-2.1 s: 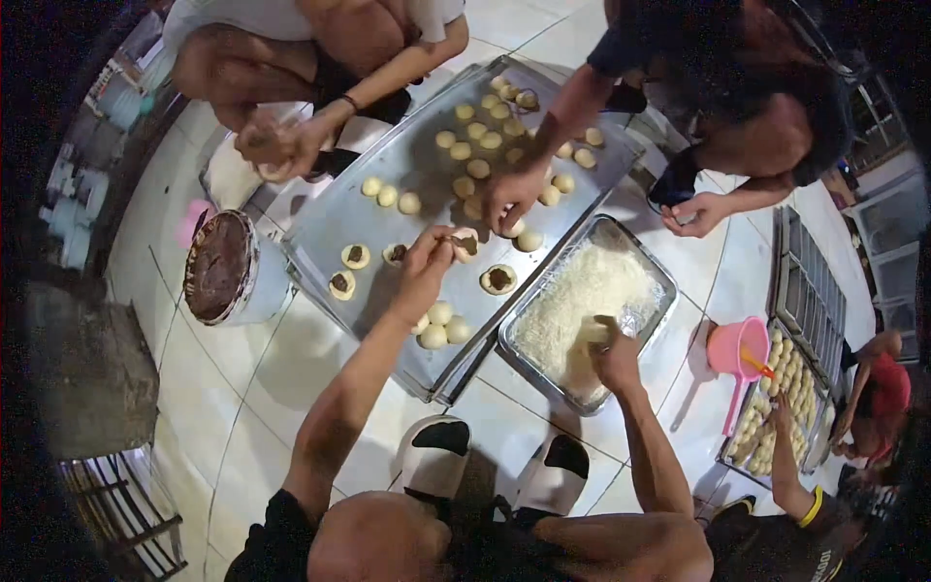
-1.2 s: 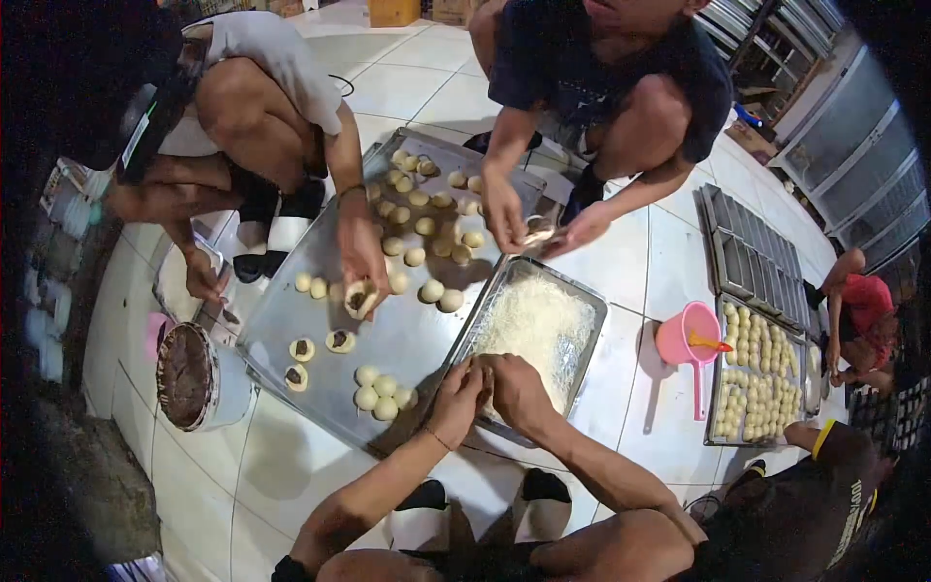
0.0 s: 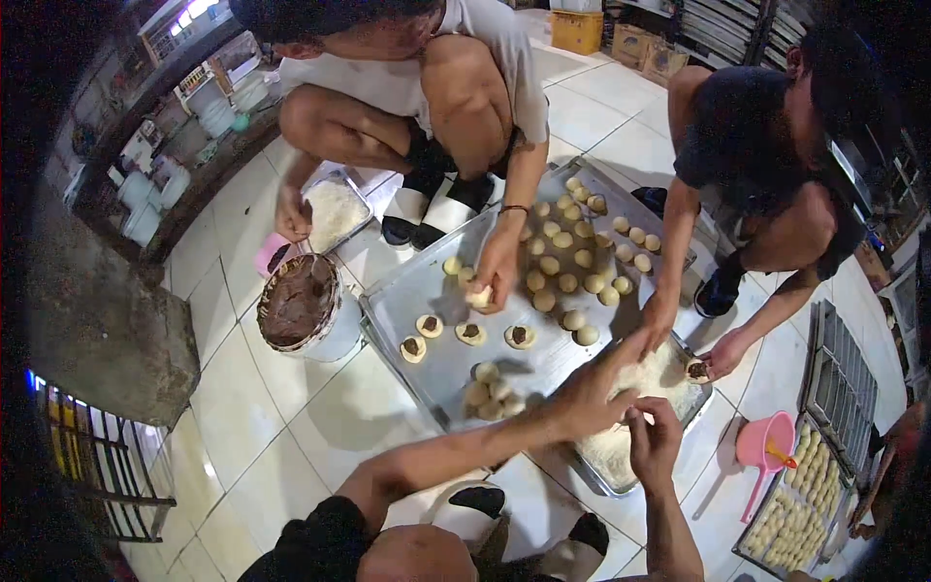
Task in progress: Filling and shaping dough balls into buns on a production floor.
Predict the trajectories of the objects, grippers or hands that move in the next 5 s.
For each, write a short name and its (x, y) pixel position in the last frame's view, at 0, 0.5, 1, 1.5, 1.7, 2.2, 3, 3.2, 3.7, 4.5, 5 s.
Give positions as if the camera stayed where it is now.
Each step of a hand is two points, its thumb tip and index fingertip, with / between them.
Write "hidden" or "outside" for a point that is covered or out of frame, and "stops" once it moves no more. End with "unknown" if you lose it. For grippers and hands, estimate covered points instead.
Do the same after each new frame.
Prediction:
chocolate-filled dough piece: (628, 409) (629, 400) (624, 407) (621, 416) (612, 408) (602, 424) (579, 428) (571, 422) (550, 408) (521, 386) (521, 386)
chocolate-filled dough piece: (519, 336) (519, 336) (519, 336) (519, 336) (519, 336) (519, 336) (519, 336) (519, 336) (524, 319) (577, 406) (600, 406)
left hand: (627, 384)/(643, 337) (634, 414)/(634, 386) (623, 411)/(622, 380) (618, 430)/(622, 402) (610, 411)/(612, 392) (594, 418)/(600, 395) (560, 416)/(579, 436) (543, 399)/(544, 393) (514, 324)/(519, 311) (552, 384)/(572, 398) (591, 414)/(596, 400)
right hand: (631, 415)/(631, 410) (644, 411)/(643, 405) (622, 417)/(623, 408) (629, 421)/(629, 413) (627, 422)/(629, 414) (619, 430)/(618, 428) (581, 439)/(585, 425) (607, 425)/(606, 416) (512, 391)/(511, 386) (639, 429)/(647, 409) (603, 426)/(604, 407)

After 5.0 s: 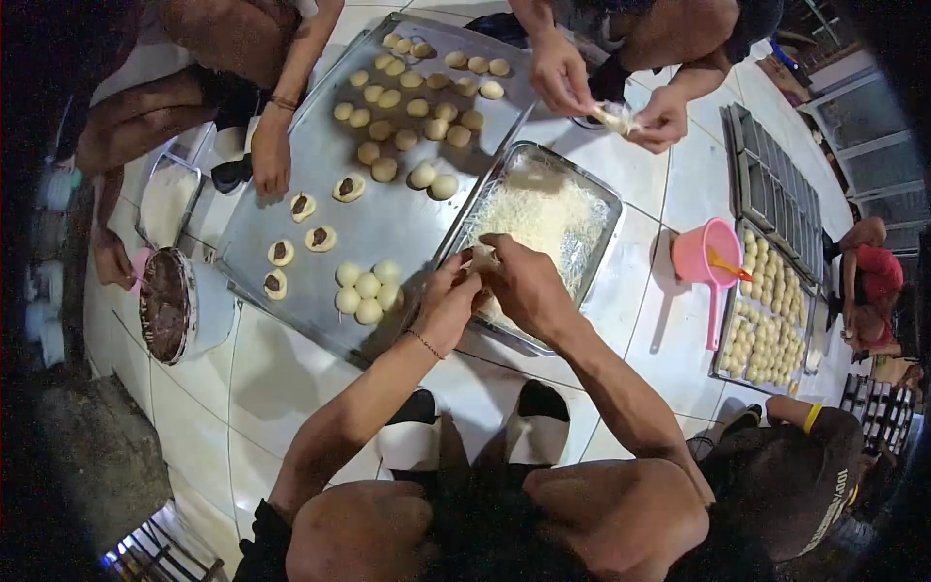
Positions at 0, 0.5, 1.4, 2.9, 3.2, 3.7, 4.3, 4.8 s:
chocolate-filled dough piece: (482, 260) (484, 267) (473, 275) (377, 267) (373, 267) (366, 268) stops
chocolate-filled dough piece: (320, 237) (320, 237) (320, 237) (320, 237) (320, 237) (320, 237) (335, 223) (457, 256)
left hand: (479, 272)/(481, 254) (473, 277)/(473, 244) (462, 281)/(445, 235) (372, 261)/(376, 239) (369, 264)/(375, 250) (370, 279)/(375, 265) (329, 233)/(328, 217) (426, 235)/(459, 241)
right hand: (493, 283)/(485, 260) (497, 294)/(491, 275) (491, 278)/(488, 265) (462, 311)/(451, 301) (431, 272)/(421, 263) (400, 292)/(386, 273) (530, 279)/(525, 262) (554, 268)/(549, 256)

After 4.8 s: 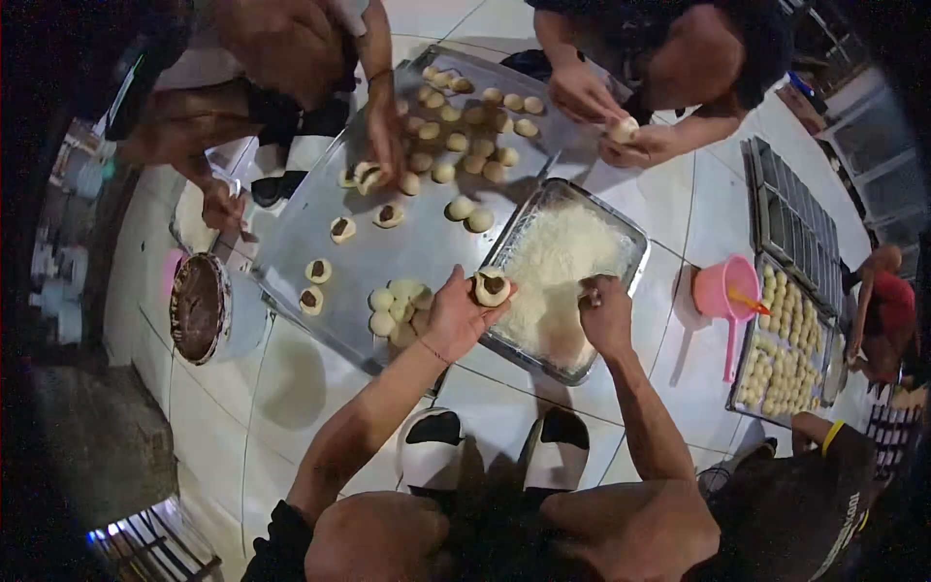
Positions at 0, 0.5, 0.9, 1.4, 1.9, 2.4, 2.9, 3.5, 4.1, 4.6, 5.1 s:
chocolate-filled dough piece: (492, 287) (515, 293) (521, 286) (511, 276) (507, 291) (508, 296) (506, 309) (479, 321) (443, 217) stops
chocolate-filled dough piece: hidden hidden hidden hidden hidden hidden hidden (392, 215) (392, 215) (402, 216) (501, 274)
left hand: (463, 264)/(493, 272) (505, 275)/(518, 274) (516, 292)/(523, 268) (502, 297)/(505, 254) (492, 286)/(490, 252) (496, 297)/(494, 272) (502, 306)/(505, 286) (472, 305)/(489, 307) (447, 229)/(434, 207) (387, 233)/(386, 216) (471, 262)/(496, 266)
right hand: (581, 302)/(577, 291) (521, 299)/(518, 276) (534, 315)/(530, 286) (529, 297)/(527, 288) (521, 304)/(518, 289) (527, 300)/(522, 289) (523, 310)/(518, 305) (499, 324)/(493, 313) (548, 307)/(545, 291) (584, 306)/(580, 287) (563, 301)/(556, 287)

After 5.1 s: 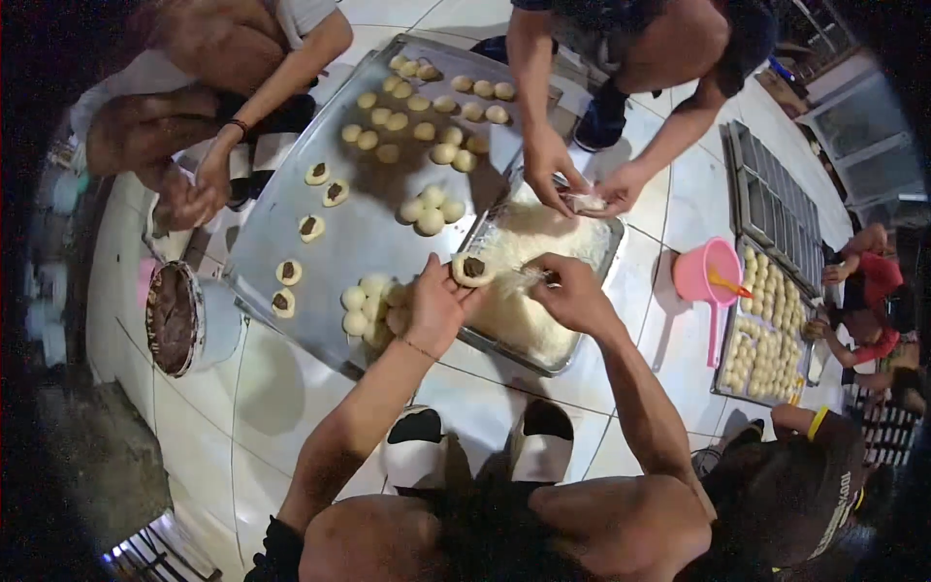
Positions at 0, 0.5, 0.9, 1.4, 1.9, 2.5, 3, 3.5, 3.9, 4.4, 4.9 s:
chocolate-filled dough piece: (473, 268) (506, 285) (500, 292) (485, 294) (482, 278) (468, 302) (413, 230) (410, 216) (406, 204) stops
chocolate-filled dough piece: hidden hidden hidden (371, 216) (371, 216) (371, 216) (371, 216) (371, 216) (371, 216) (401, 229) (494, 270)
left hand: (442, 256)/(468, 259) (488, 288)/(494, 267) (494, 301)/(497, 248) (488, 290)/(458, 239) (468, 287)/(465, 253) (457, 294)/(482, 287) (415, 243)/(405, 207) (419, 222)/(423, 179) (360, 245)/(357, 234) (377, 232)/(394, 217) (495, 283)/(502, 269)
right hand: (538, 292)/(531, 277) (530, 291)/(529, 269) (512, 304)/(505, 289) (507, 294)/(505, 287) (503, 294)/(495, 281) (491, 309)/(480, 294) (478, 246)/(470, 212) (450, 226)/(443, 190) (539, 297)/(538, 283) (555, 295)/(555, 289) (513, 290)/(510, 271)

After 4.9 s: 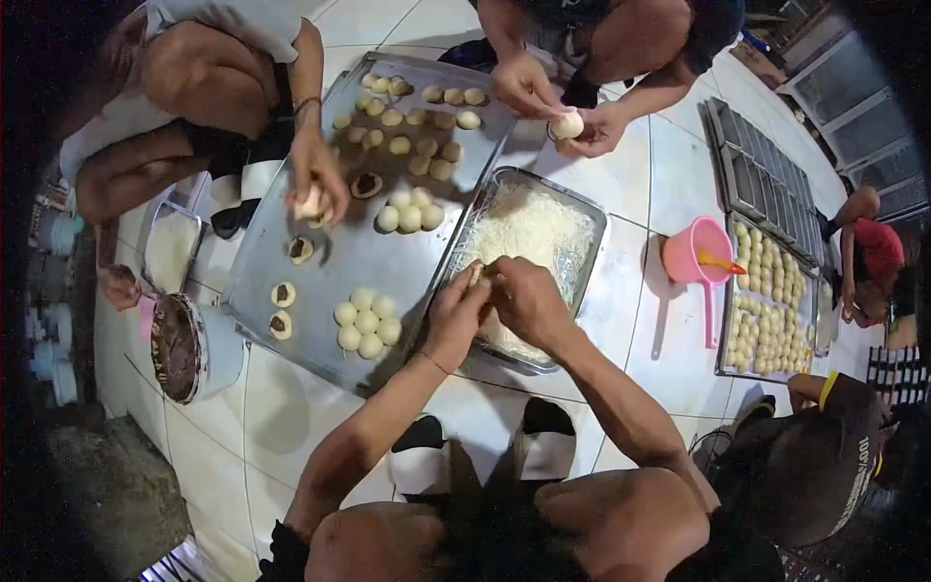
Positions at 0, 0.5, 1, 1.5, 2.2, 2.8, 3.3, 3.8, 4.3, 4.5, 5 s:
chocolate-filled dough piece: (477, 274) (481, 286) (477, 283) (480, 288) (488, 301) (434, 276) (412, 255) (395, 238) stops
chocolate-filled dough piece: (281, 324) (281, 324) (281, 324) (281, 324) (281, 324) (281, 324) (281, 324) (281, 324) (281, 324) (275, 326) (415, 279)
left hand: (479, 286)/(486, 272) (470, 292)/(475, 262) (464, 287)/(463, 257) (472, 286)/(465, 255) (487, 298)/(495, 289) (456, 287)/(452, 268) (441, 246)/(389, 212) (389, 272)/(347, 252) (287, 337)/(270, 334) (278, 330)/(268, 323) (381, 276)/(409, 263)
right hand: (496, 292)/(492, 272) (500, 294)/(498, 280) (492, 296)/(487, 280) (499, 293)/(496, 285) (500, 297)/(499, 292) (489, 303)/(482, 276) (542, 289)/(541, 268) (542, 287)/(538, 270) (548, 287)/(546, 279) (554, 283)/(553, 273) (551, 294)/(547, 290)

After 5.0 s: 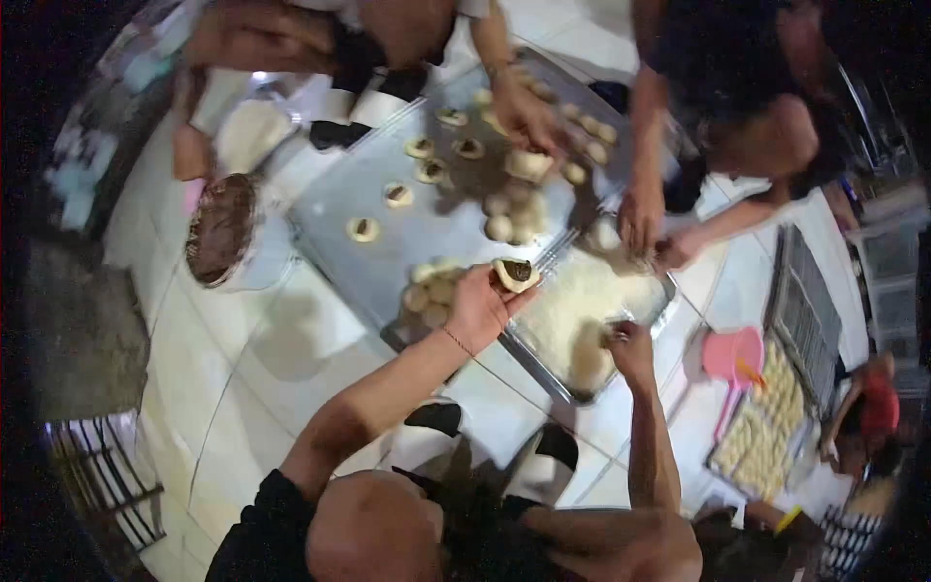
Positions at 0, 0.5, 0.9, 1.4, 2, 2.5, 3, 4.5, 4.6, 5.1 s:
chocolate-filled dough piece: (516, 274) (555, 300) (562, 307) (570, 304) (579, 300) (574, 311) (567, 317) (416, 232) (416, 232) hidden
chocolate-filled dough piece: (364, 228) (364, 228) (364, 228) (364, 228) (364, 228) (364, 228) (364, 228) (364, 228) (364, 228) (432, 205)
left hand: (481, 255)/(509, 256) (559, 308)/(564, 296) (551, 312)/(562, 291) (546, 318)/(573, 291) (580, 304)/(572, 253) (575, 318)/(574, 271) (562, 322)/(568, 279) (365, 253)/(351, 233) (358, 254)/(350, 234) (423, 219)/(420, 204)
right hand: (607, 339)/(604, 334) (571, 317)/(580, 291) (570, 331)/(573, 304) (576, 322)/(578, 305) (578, 320)/(580, 305) (586, 323)/(587, 312) (590, 323)/(588, 317) (598, 332)/(599, 322) stops

